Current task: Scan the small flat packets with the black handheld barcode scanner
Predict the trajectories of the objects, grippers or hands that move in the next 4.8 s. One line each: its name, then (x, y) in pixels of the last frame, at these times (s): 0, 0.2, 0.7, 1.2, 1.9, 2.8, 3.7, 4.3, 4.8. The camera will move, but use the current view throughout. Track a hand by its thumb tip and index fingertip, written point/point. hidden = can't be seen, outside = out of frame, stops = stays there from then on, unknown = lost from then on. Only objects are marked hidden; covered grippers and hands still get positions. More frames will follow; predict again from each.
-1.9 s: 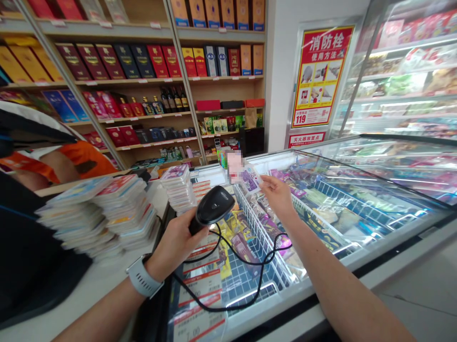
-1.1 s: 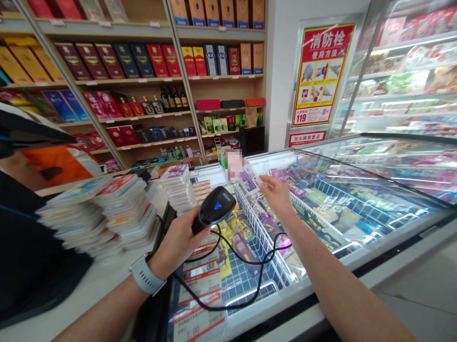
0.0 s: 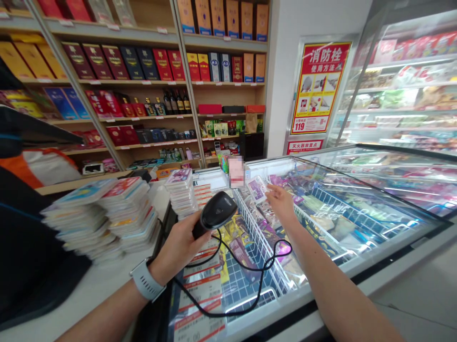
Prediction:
purple and white flat packet: (257, 189) (265, 193) (303, 195) (310, 196) (312, 195) (307, 197) stops
purple and white flat packet: (179, 177) (179, 177) (179, 177) (179, 177) (179, 177) (179, 177) (183, 178) (229, 169) (245, 176)
right hand: (266, 193)/(266, 187) (273, 195)/(275, 189) (303, 198)/(304, 196) (315, 198)/(318, 197) (314, 193)/(319, 187) (210, 182)/(197, 162) (198, 177)/(188, 172) (238, 176)/(235, 173) (255, 187)/(254, 183)

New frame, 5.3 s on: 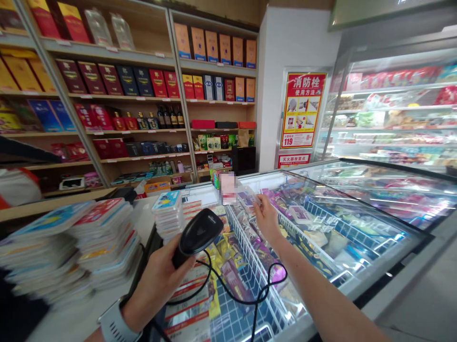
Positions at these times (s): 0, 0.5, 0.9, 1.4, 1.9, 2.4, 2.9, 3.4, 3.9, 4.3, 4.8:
purple and white flat packet: (245, 197) (244, 197) (247, 196) (244, 198) (243, 202) (242, 201) (242, 202) (241, 203) (241, 203) (248, 202) (289, 206)
right hand: (256, 205)/(254, 199) (255, 203)/(252, 192) (256, 201)/(257, 200) (253, 201)/(254, 203) (250, 203)/(251, 205) (250, 203)/(250, 204) (250, 203)/(251, 205) (250, 204)/(251, 205) (251, 203)/(251, 205) (256, 202)/(258, 204) (297, 209)/(299, 211)

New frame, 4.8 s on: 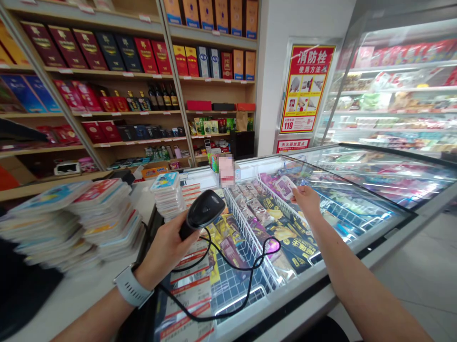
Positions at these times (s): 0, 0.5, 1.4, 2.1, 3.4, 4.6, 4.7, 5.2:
purple and white flat packet: (286, 187) (307, 188) (298, 194) (302, 192) stops
right hand: (293, 190)/(294, 192) (306, 194)/(308, 195) (297, 199)/(305, 192) (299, 195)/(312, 188) (270, 192)/(275, 179) (187, 190)/(168, 178) (186, 190)/(169, 180) (182, 188)/(171, 181)

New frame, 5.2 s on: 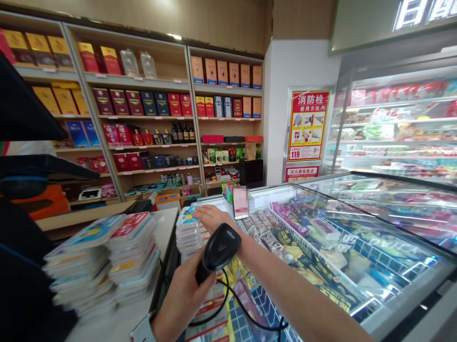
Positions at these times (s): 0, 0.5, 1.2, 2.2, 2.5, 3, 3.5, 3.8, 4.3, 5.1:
light blue flat packet: (189, 217) (200, 212) (241, 216) (263, 219) (266, 217) (266, 216) (267, 216) (268, 215) (270, 212) (267, 215)
left hand: (214, 270)/(215, 250) (215, 271)/(215, 249) (215, 270)/(216, 250) (217, 270)/(216, 252) (217, 270)/(215, 254) (218, 270)/(215, 255) (220, 270)/(216, 256) (219, 271)/(216, 255) (221, 270)/(217, 252) (224, 269)/(219, 257)
right hand: (202, 222)/(192, 215) (210, 220)/(202, 212) (246, 220)/(247, 216) (270, 229)/(270, 221) (273, 227)/(273, 218) (276, 222)/(274, 217) (277, 221)/(275, 215) stops

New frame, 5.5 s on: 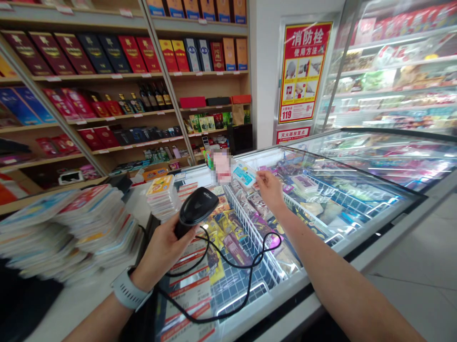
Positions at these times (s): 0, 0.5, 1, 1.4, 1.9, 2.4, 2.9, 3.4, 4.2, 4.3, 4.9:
light blue flat packet: (243, 176) (243, 176) (243, 176) (243, 176) (243, 175) (243, 176) (253, 175) (301, 175) stops
right hand: (257, 177)/(255, 176) (256, 177)/(255, 176) (256, 178)/(254, 176) (256, 178)/(255, 176) (256, 178)/(254, 176) (256, 178)/(255, 176) (264, 177)/(264, 176) (312, 176)/(312, 176) (300, 183)/(308, 173) (295, 187)/(301, 175) (300, 184)/(308, 175)

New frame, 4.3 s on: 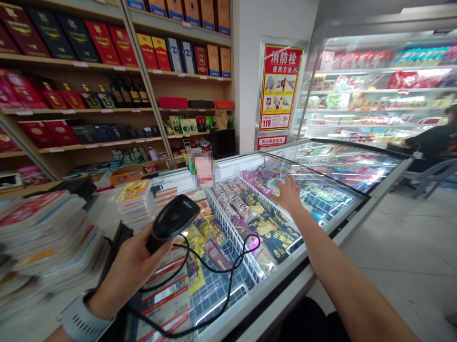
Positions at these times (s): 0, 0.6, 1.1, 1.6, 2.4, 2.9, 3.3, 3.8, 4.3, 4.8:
yellow flat packet: (133, 191) (133, 191) (133, 191) (133, 191) (133, 191) (133, 191) (133, 191) (133, 191) (139, 191) (164, 188)
left hand: (174, 240)/(171, 225) (172, 242)/(170, 226) (172, 241)/(170, 226) (172, 240)/(171, 224) (167, 237)/(167, 221) stops
right hand: (273, 191)/(278, 180) (277, 188)/(284, 180) (278, 188)/(286, 179) (272, 186)/(279, 176) (232, 190)/(233, 180) (199, 198)/(196, 181) (169, 206)/(158, 186) (155, 205)/(136, 190) (158, 202)/(148, 190) (174, 199)/(168, 191)

